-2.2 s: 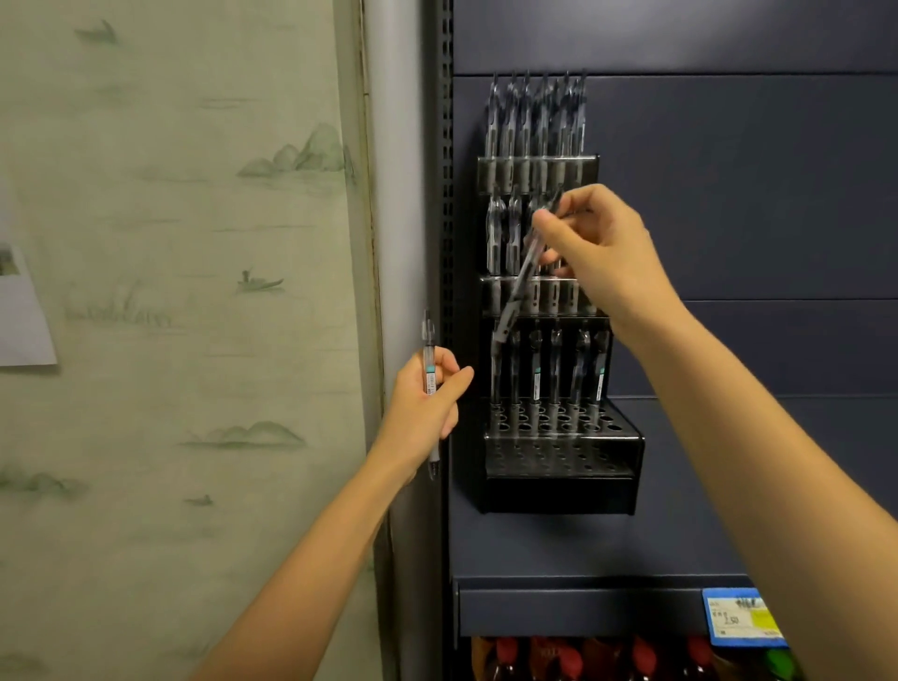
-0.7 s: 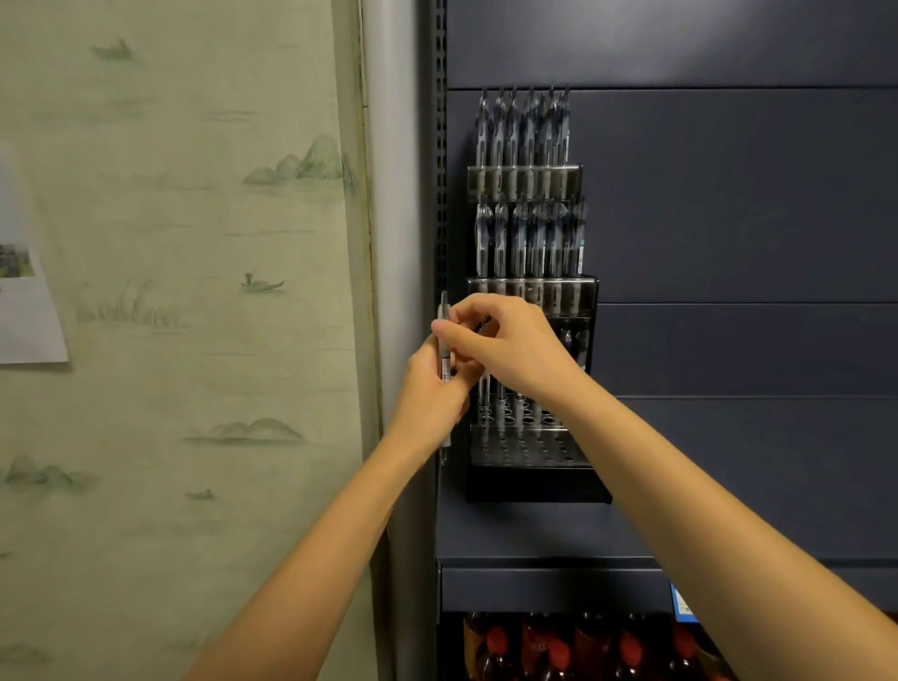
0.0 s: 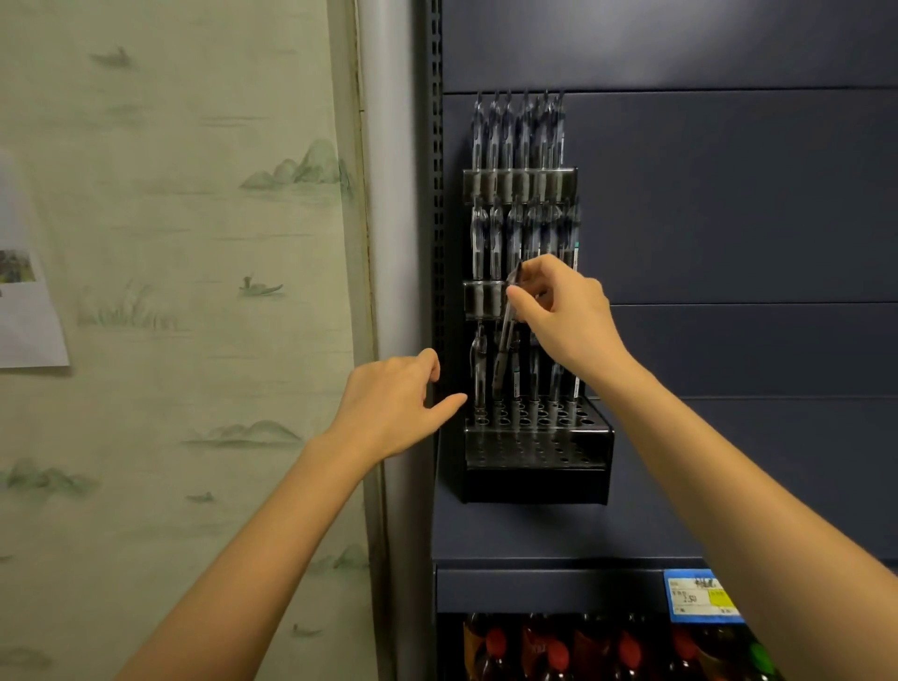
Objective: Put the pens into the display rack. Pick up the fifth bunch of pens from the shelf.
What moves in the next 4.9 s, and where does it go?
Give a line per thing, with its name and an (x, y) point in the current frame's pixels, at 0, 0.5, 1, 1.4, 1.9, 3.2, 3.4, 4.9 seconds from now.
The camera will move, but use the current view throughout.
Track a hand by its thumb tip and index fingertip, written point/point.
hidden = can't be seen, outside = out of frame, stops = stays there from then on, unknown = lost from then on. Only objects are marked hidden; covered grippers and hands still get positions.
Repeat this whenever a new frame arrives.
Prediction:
clear black gel pen: (507, 334) (500, 369) (497, 380) (497, 380) hidden hidden hidden hidden
left hand: (470, 381)/(440, 364) (460, 390)/(434, 372) (460, 391)/(437, 374) (483, 378)/(463, 364) (749, 418)/(712, 399) outside outside outside
right hand: (508, 282)/(512, 273) (496, 324)/(500, 310) (495, 344)/(505, 328) (556, 366)/(561, 348) (817, 447)/(828, 401) unknown

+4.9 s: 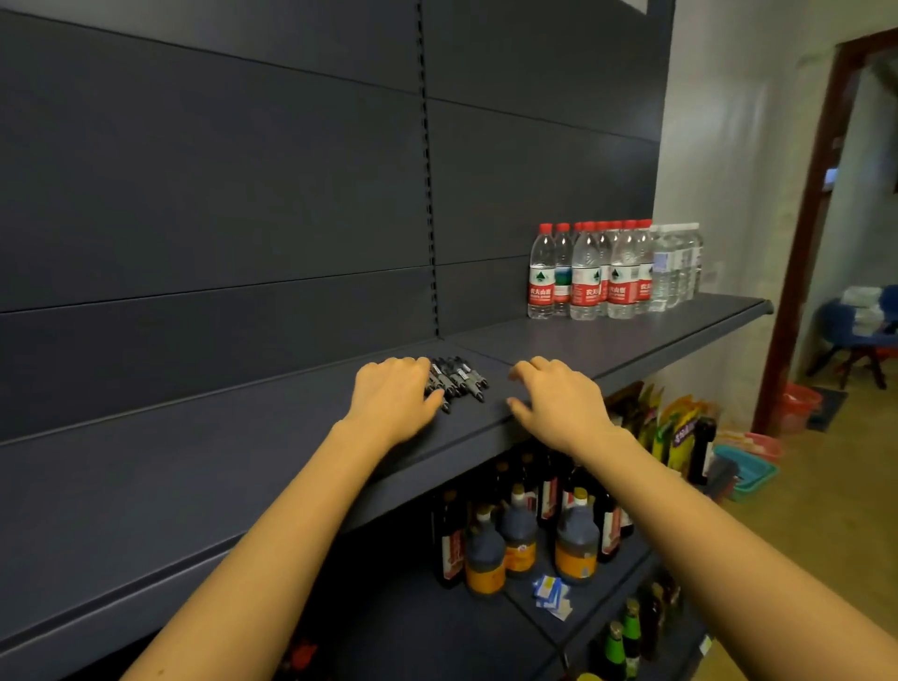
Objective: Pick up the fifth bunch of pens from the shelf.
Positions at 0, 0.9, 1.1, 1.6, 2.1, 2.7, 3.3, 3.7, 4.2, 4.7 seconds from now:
bunch of clear black gel pens: (443, 382) (443, 382) (443, 382) (422, 386) (413, 380) (399, 357) (288, 319) outside hidden hidden
left hand: (443, 379)/(418, 372) (420, 357)/(388, 382) (438, 358)/(406, 386) (438, 370)/(405, 376) (426, 379)/(401, 372) (412, 365)/(397, 367) (301, 355)/(300, 349) outside unknown
right hand: (506, 390)/(510, 363) (473, 346)/(467, 345) (467, 344)/(465, 346) (462, 345)/(459, 347) (461, 345)/(457, 347) (463, 339)/(459, 341) (380, 364)/(365, 355) (185, 551)/(138, 538) unknown

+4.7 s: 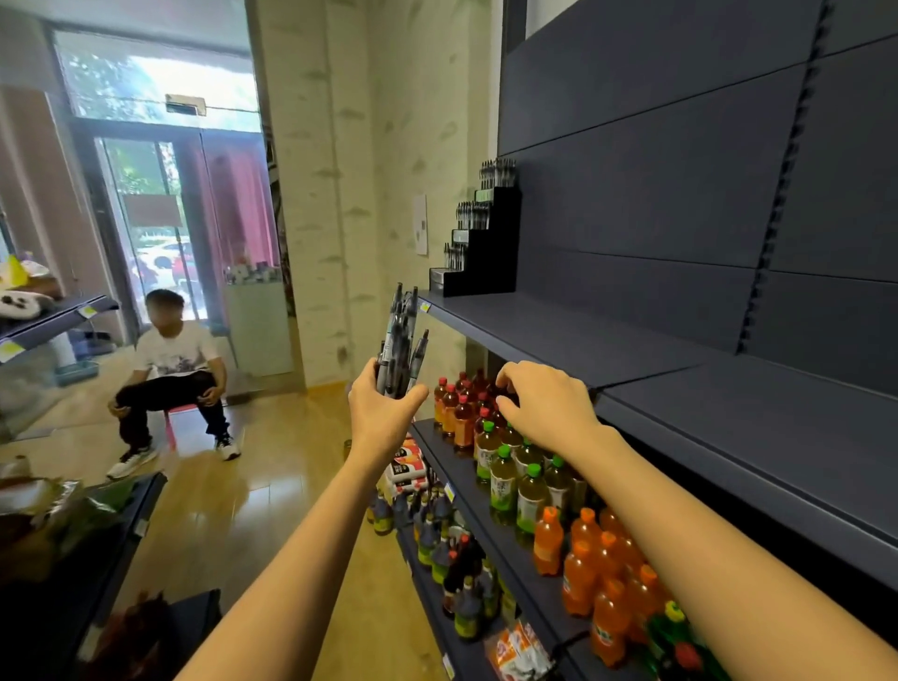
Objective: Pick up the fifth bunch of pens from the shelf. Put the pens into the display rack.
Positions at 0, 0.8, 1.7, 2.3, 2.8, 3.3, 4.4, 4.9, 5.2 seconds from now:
bunch of clear black gel pens: (398, 355) (365, 285) (403, 249) (422, 238) stops
clear black gel pen: hidden hidden hidden hidden (430, 245) (437, 231) (451, 258) hidden hidden
left hand: (425, 385)/(409, 376) (378, 301)/(371, 294) (411, 262)/(407, 256) (428, 250)/(426, 242) (432, 249)/(430, 239) (427, 239)/(438, 242) (431, 244)/(441, 247) (431, 243)/(437, 246) (430, 242)/(432, 241)
right hand: (498, 385)/(499, 374) (413, 301)/(415, 298) (424, 265)/(429, 264) (431, 246)/(437, 248) (430, 240)/(433, 244) (437, 224)/(439, 226) (450, 250)/(456, 251) (431, 231)/(438, 231) (428, 223)/(431, 229)

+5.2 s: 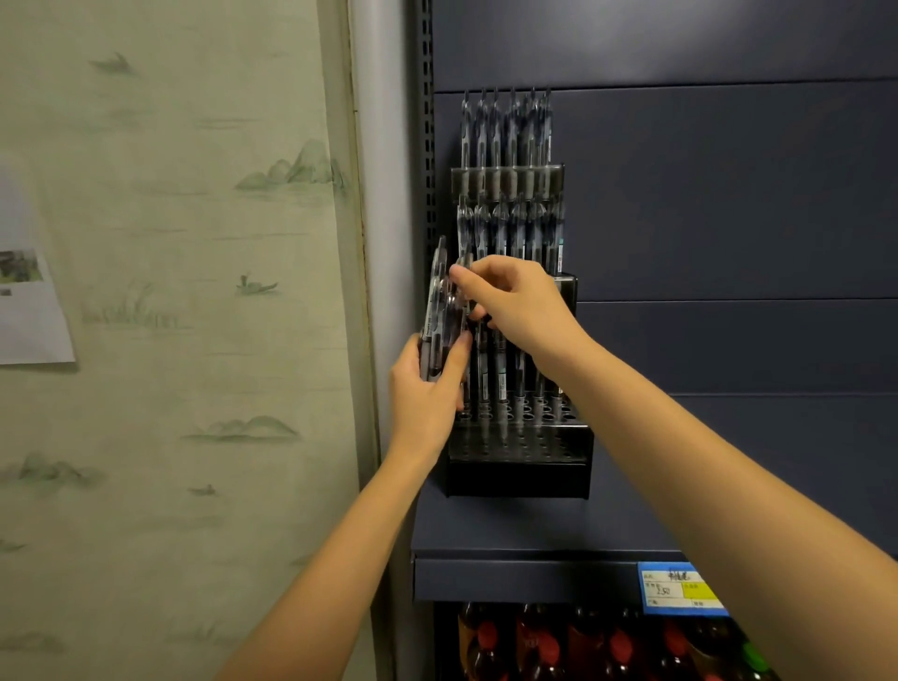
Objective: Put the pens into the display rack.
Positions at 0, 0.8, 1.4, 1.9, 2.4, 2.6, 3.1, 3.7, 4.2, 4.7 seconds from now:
bunch of clear black gel pens: (442, 323) (419, 318) (421, 319) (429, 323) (441, 330) (443, 330) (433, 336) (419, 330) (414, 326) (432, 318)
clear black gel pen: (457, 312) (528, 330) (525, 351) (522, 370) hidden hidden hidden hidden hidden hidden
clear black gel pen: hidden hidden hidden hidden (440, 307) (436, 304) (518, 206) (560, 334) (545, 370) (546, 369)
left hand: (463, 332)/(460, 327) (443, 323)/(437, 340) (449, 324)/(429, 333) (455, 328)/(445, 330) (472, 327)/(465, 331) (470, 329)/(463, 331) (457, 336)/(453, 354) (441, 329)/(444, 345) (437, 326)/(440, 343) (455, 315)/(456, 332)
right hand: (453, 262)/(450, 282) (520, 278)/(523, 276) (516, 303)/(521, 299) (509, 328)/(522, 308) (429, 257)/(443, 251) (423, 252)/(433, 251) (544, 138)/(541, 138) (561, 282)/(560, 278) (540, 339)/(546, 326) (478, 271)/(473, 265)

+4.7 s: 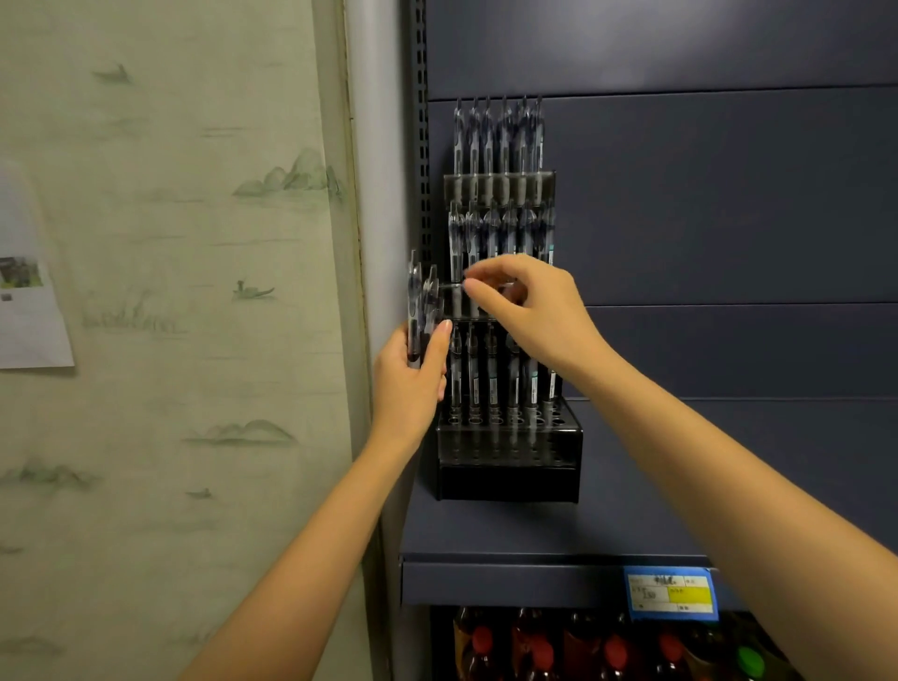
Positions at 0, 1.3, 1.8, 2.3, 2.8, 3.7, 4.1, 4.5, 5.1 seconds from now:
bunch of clear black gel pens: (421, 323) (427, 337) (413, 337) (412, 338) (416, 338) (401, 359) (384, 359) stops
clear black gel pen: (414, 312) (537, 247) (558, 343) (552, 373) hidden hidden hidden hidden hidden
clear black gel pen: hidden hidden hidden hidden hidden (419, 277) (454, 304) (450, 363) (449, 380)
left hand: (444, 321)/(444, 337) (448, 329)/(450, 345) (433, 332)/(428, 357) (433, 333)/(427, 357) (436, 331)/(434, 349) (438, 350)/(427, 351) (411, 347)/(403, 361) (404, 349)/(396, 364) (412, 346)/(402, 362)
right hand: (466, 277)/(461, 271) (553, 173)/(547, 178) (555, 288)/(552, 284) (538, 340)/(555, 330) (483, 293)/(481, 294) (436, 222)/(442, 212) (466, 250)/(475, 236) (457, 313)/(463, 298) (448, 323)/(453, 309)

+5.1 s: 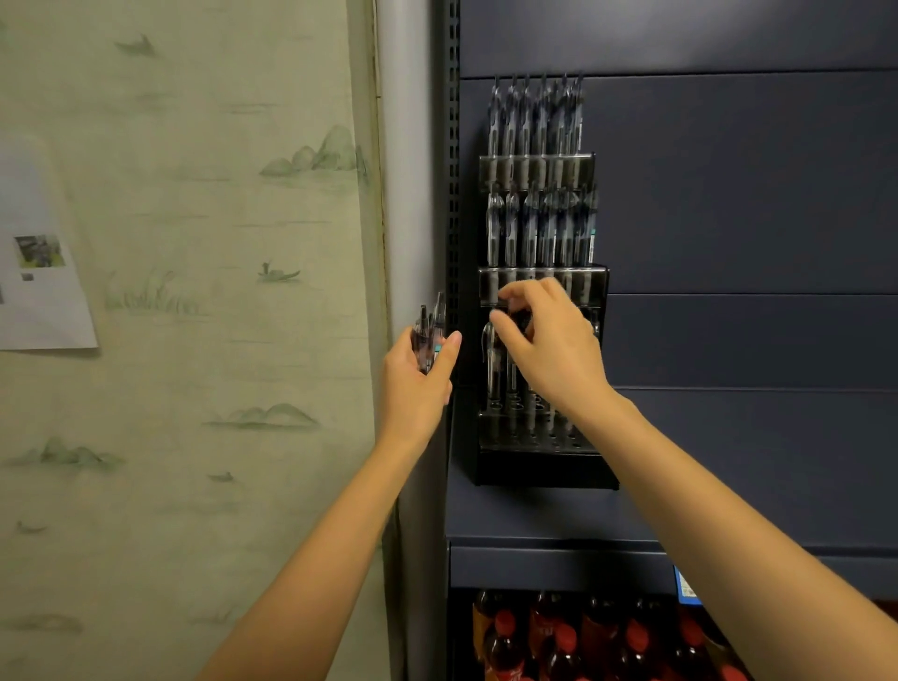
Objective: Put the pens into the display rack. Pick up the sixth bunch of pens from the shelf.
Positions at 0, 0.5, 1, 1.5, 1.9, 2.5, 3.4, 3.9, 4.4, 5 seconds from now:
clear black gel pen: hidden (457, 331) (509, 259) (527, 337) (514, 366) hidden hidden hidden hidden hidden
clear black gel pen: hidden hidden hidden hidden hidden (448, 344) (544, 314) (537, 355) (535, 367) hidden
left hand: (455, 330)/(447, 347) (469, 323)/(475, 325) (466, 334)/(457, 350) (453, 328)/(445, 344) (456, 326)/(449, 344) (469, 331)/(476, 330) (499, 356)/(465, 348) (488, 365)/(451, 353) (492, 367)/(460, 353) (726, 409)/(676, 384)
right hand: (492, 308)/(496, 293) (450, 298)/(450, 309) (525, 198)/(524, 192) (527, 288)/(531, 277) (508, 336)/(512, 323) (449, 307)/(453, 294) (541, 258)/(543, 257) (529, 315)/(533, 309) (555, 342)/(566, 328) (813, 420)/(825, 374)

